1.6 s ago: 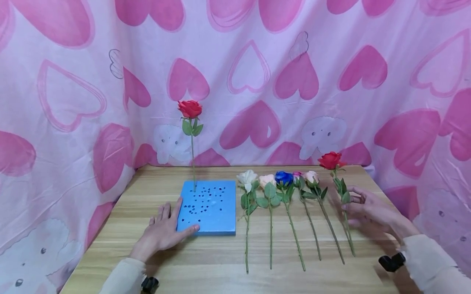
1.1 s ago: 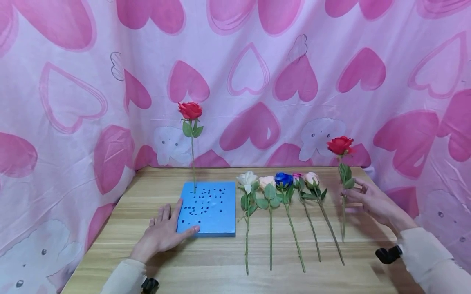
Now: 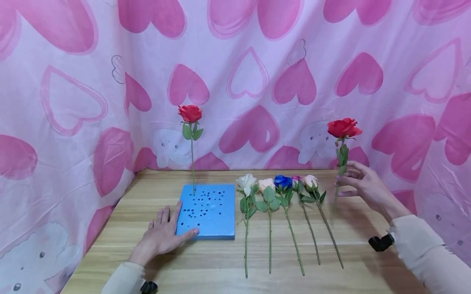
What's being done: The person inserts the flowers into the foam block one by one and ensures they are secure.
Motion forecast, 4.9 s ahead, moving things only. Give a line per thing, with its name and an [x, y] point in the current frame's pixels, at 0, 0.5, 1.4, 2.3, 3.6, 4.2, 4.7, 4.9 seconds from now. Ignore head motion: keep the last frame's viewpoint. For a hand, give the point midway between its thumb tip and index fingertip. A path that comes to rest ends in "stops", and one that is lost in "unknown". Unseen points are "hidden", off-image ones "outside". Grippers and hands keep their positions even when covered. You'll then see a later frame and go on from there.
red rose: [341, 162] [336, 157] [297, 149] [265, 144] [226, 145] [216, 146] [211, 149] [209, 150]
right hand: [340, 173] [334, 170] [295, 157] [263, 154] [226, 156] [213, 158] [209, 159] [207, 160]

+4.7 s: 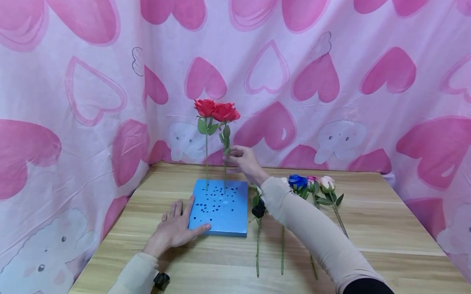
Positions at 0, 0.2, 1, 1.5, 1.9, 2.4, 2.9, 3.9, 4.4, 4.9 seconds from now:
right hand: [224, 155] [222, 156] [219, 160] [218, 163] [219, 164] [224, 163] [237, 158] [286, 154] [301, 155] [319, 156]

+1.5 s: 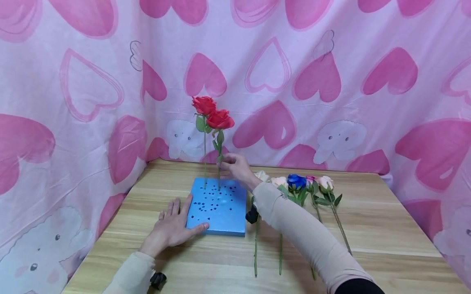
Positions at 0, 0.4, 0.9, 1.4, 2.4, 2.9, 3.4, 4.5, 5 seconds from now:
right hand: [217, 162] [218, 163] [223, 162] [236, 157] [286, 153] [301, 155] [318, 156] [350, 161] [358, 166]

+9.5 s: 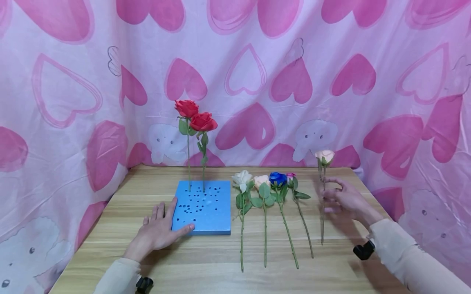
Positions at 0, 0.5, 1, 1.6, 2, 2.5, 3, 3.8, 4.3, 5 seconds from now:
pale pink rose with dark stem: [323, 193] [325, 184] [323, 176] [314, 166] [306, 161] [302, 157] [287, 151] [264, 145] [250, 143] [235, 144]
right hand: [325, 188] [327, 181] [323, 176] [314, 166] [306, 164] [302, 159] [289, 155] [264, 150] [249, 149] [234, 151]

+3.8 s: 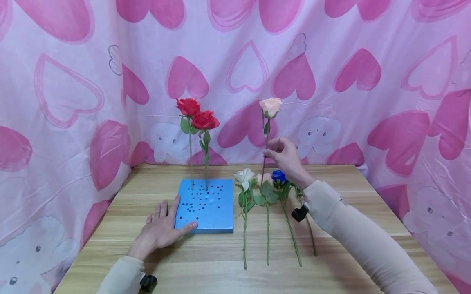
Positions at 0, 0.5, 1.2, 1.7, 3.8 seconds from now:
pale pink rose with dark stem: [266, 143] [252, 142] [237, 143] [230, 144] [223, 147]
right hand: [266, 148] [251, 147] [236, 149] [230, 150] [222, 155]

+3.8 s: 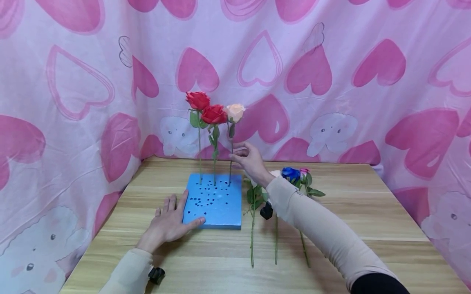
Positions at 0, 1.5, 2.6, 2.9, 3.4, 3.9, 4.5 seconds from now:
right hand: [231, 151] [251, 152] [299, 153] [309, 155] [321, 161] [324, 174] [319, 189]

